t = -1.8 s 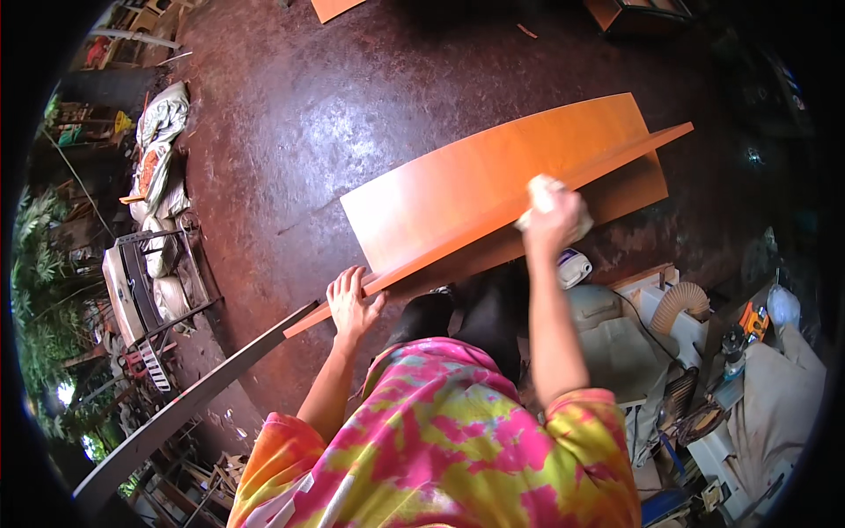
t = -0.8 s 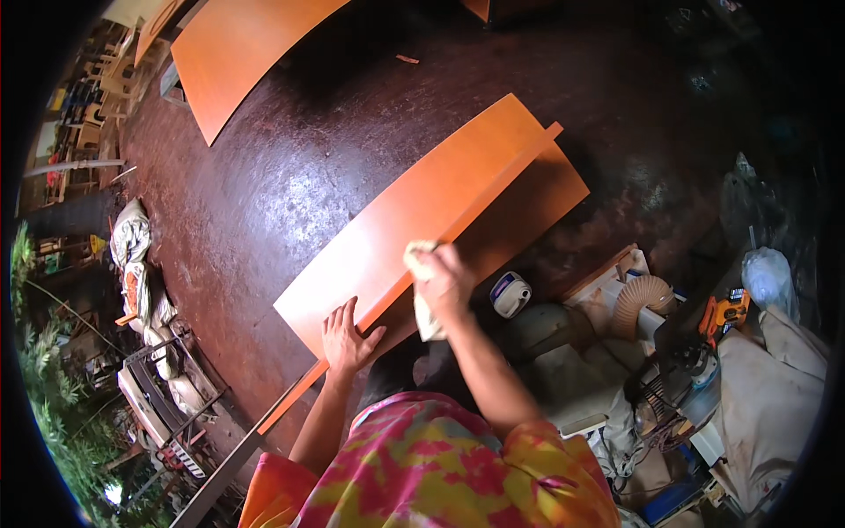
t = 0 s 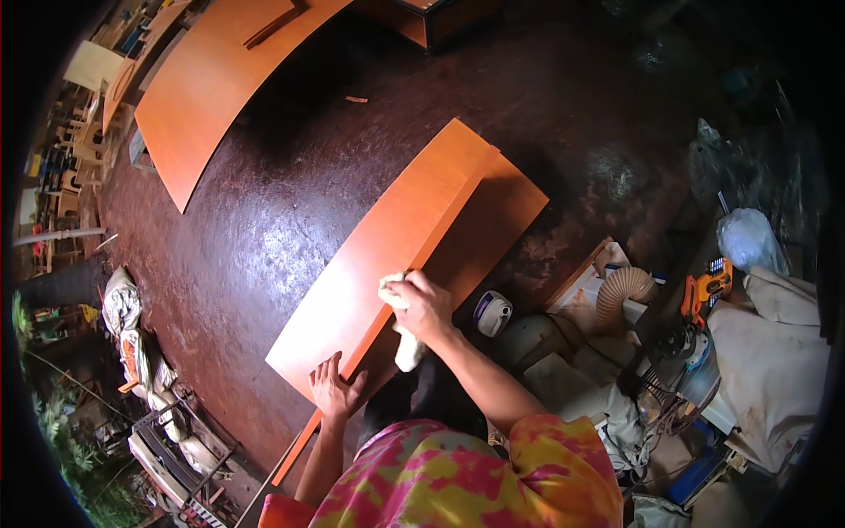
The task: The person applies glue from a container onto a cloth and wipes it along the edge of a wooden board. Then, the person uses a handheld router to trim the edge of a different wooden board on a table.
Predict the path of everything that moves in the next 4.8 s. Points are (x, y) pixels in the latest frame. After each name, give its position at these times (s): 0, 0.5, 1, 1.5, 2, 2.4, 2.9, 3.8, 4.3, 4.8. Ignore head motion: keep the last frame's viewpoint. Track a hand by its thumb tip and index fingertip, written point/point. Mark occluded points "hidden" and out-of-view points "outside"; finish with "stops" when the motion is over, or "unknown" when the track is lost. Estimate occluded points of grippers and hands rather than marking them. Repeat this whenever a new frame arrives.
cream cloth rag: (403, 321) (481, 180) (526, 255) (674, 398) (704, 295) stops
long narrow orange wooden board: (420, 267) (410, 277) (405, 287) (404, 281) (421, 279) (412, 284) (408, 288) (393, 306) (372, 338) (362, 349)
left hand: (363, 369)/(338, 350) (366, 371)/(341, 353) (364, 371)/(341, 354) (363, 364)/(338, 345) (363, 365)/(340, 347) (363, 368)/(342, 352) (364, 369)/(343, 354) (363, 367)/(341, 350) (351, 363)/(344, 349) (332, 383)/(332, 375)
right hand: (398, 289)/(395, 278) (487, 143)/(492, 133) (562, 234)/(568, 227) (712, 408)/(719, 394) (737, 303)/(749, 300) (512, 206)/(508, 160) (490, 191)/(497, 147) (470, 250)/(460, 204) (407, 347)/(378, 319) (423, 319)/(397, 284)

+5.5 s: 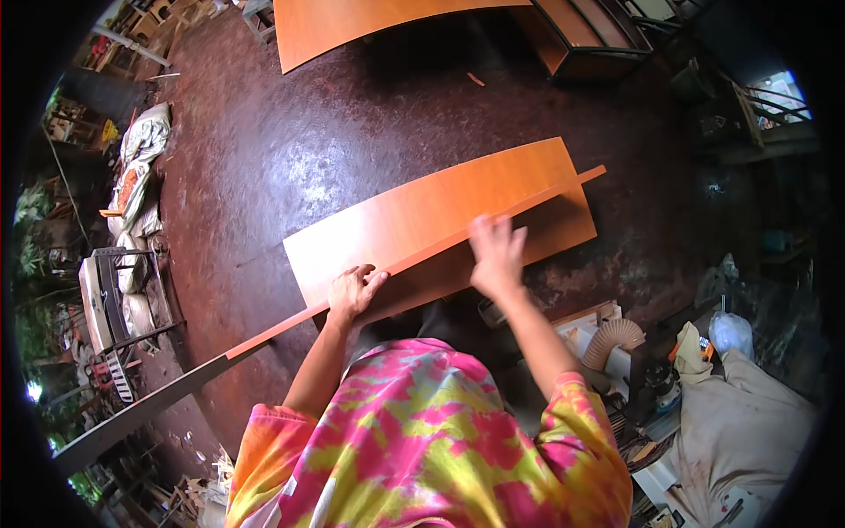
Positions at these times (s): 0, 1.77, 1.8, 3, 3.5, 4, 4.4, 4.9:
long narrow orange wooden board: (430, 253) (359, 286) (357, 287) (386, 270) (377, 274) stops
left hand: (385, 272)/(371, 268) (293, 310)/(290, 303) (293, 309)/(291, 303) (324, 295)/(320, 291) (321, 296)/(313, 290) (358, 279)/(348, 272) (301, 309)/(293, 305) (337, 290)/(329, 282)
right hand: (491, 251)/(487, 217) (341, 320)/(327, 290) (334, 321)/(321, 293) (403, 259)/(415, 244) stops

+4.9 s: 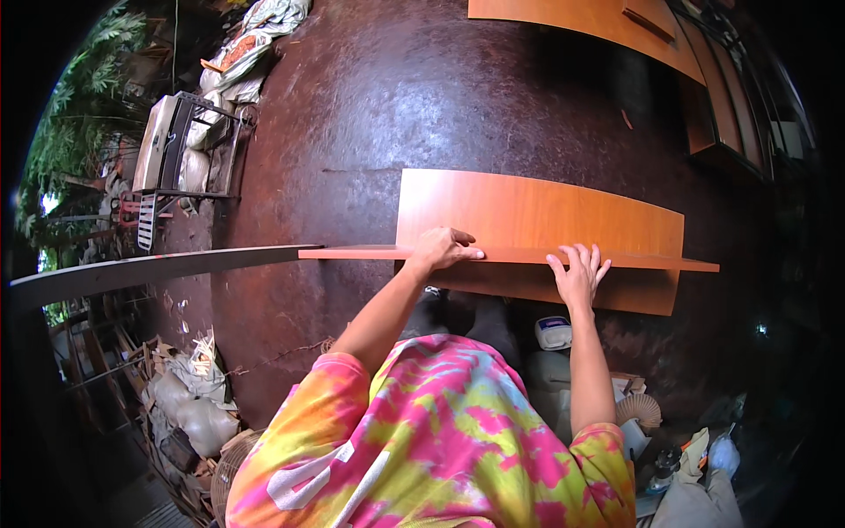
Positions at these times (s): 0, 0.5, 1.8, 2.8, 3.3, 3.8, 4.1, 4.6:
long narrow orange wooden board: (512, 256) (513, 255) hidden (493, 255) (487, 255) (511, 247) (536, 259) (572, 257)
left hand: (475, 251)/(461, 237) (451, 247)/(437, 237) (517, 286)/(517, 247) (442, 286)/(432, 249) (353, 267)/(334, 243) (279, 242)/(295, 243) (303, 237)/(317, 241) (349, 249)/(355, 243)

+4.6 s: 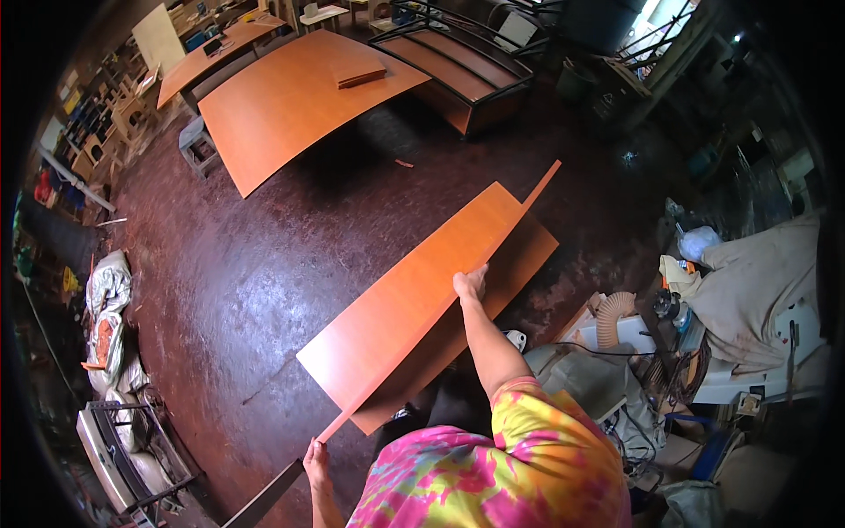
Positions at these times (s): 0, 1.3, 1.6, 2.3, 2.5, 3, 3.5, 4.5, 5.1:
long narrow orange wooden board: (452, 300) (502, 248) (499, 244) (498, 265) (481, 281) (463, 307) (475, 298) (462, 307) (457, 307)
teal and silver handheld router: (673, 310) (673, 314) (671, 313) (608, 388) (538, 432) outside (653, 364) (556, 512) outside
left hand: (316, 441)/(317, 434) (380, 390)/(372, 390) (382, 389)/(373, 388) (383, 390)/(374, 378) (381, 392)/(374, 376) (384, 389)/(381, 370) (385, 388)/(381, 372) (390, 399)/(381, 370) (385, 387)/(384, 369)
right hand: (461, 273)/(485, 261) (686, 315)/(679, 322) (686, 303)/(678, 309) (620, 388)/(605, 372) (552, 434)/(530, 410) outside/(581, 496) (676, 351)/(665, 331) (591, 503)/(576, 473) outside/(432, 527)

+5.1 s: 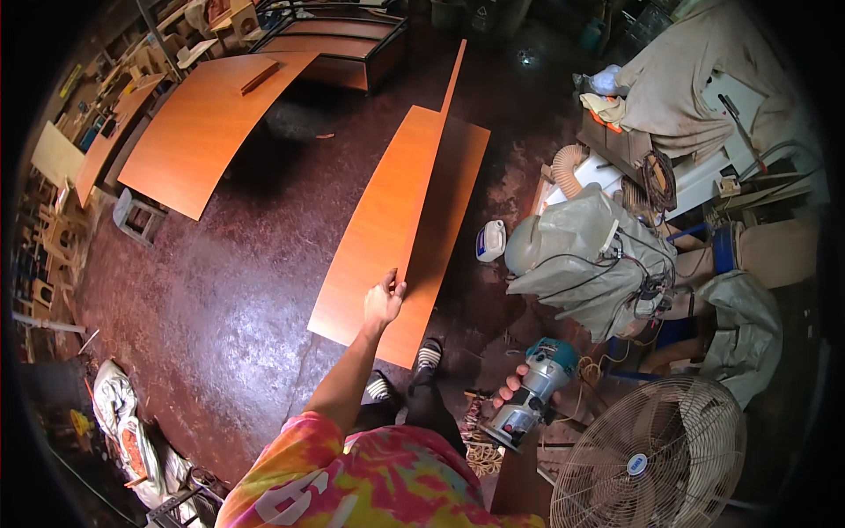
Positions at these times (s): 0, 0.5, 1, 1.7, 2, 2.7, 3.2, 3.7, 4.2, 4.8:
long narrow orange wooden board: (429, 178) (428, 182) (427, 188) (418, 201) (418, 201) (412, 205) (410, 204) (409, 205) (413, 201) (419, 201)
teal and silver handheld router: (532, 392) (512, 392) (482, 377) (461, 374) (455, 384) (490, 338) (490, 325) (481, 318) (479, 326) (477, 319)
left hand: (403, 281)/(393, 269) (401, 279)/(392, 267) (388, 269)/(386, 260) (459, 364)/(477, 327) (461, 380)/(478, 350) (408, 293)/(390, 275) (405, 289)/(393, 276) (403, 289)/(391, 276) (397, 263)/(386, 252) (403, 270)/(398, 259)
right hand: (559, 397)/(525, 368) (542, 385)/(505, 365) (495, 378)/(473, 355) (453, 379)/(457, 346) (448, 389)/(451, 356) (476, 343)/(498, 307) (476, 332)/(498, 298) (467, 326)/(488, 291) (463, 332)/(487, 300) (458, 325)/(480, 295)

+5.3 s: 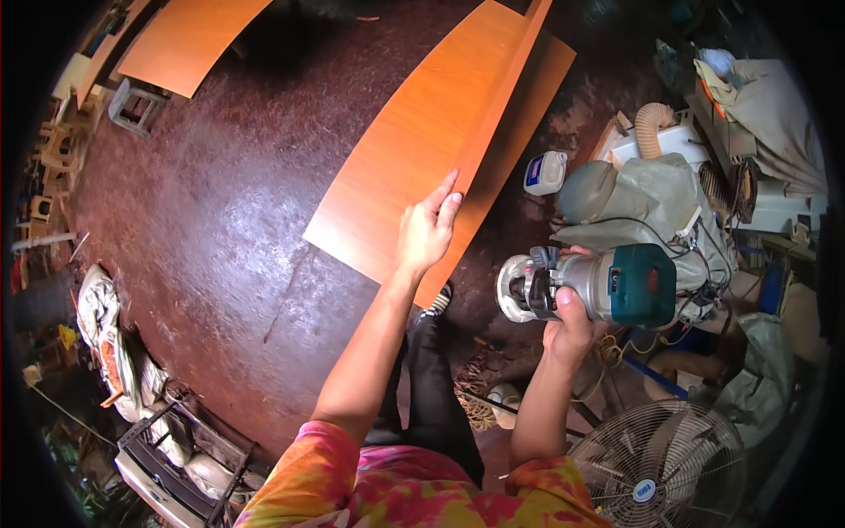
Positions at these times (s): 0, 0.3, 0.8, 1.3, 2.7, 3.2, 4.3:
long narrow orange wooden board: (499, 95) (494, 98) (484, 112) (475, 123) (475, 121) (475, 119) (482, 112)
teal and silver handheld router: (588, 286) (587, 276) (540, 231) (512, 209) (507, 217) (515, 210) (526, 168)
left hand: (457, 193)/(452, 174) (453, 209)/(449, 183) (453, 213)/(446, 177) stops
right hand: (562, 290)/(607, 244) (562, 278)/(608, 233) (508, 227)/(560, 185) (484, 199)/(516, 174) (479, 199)/(503, 186) (492, 192)/(509, 184) (491, 155)/(533, 131)

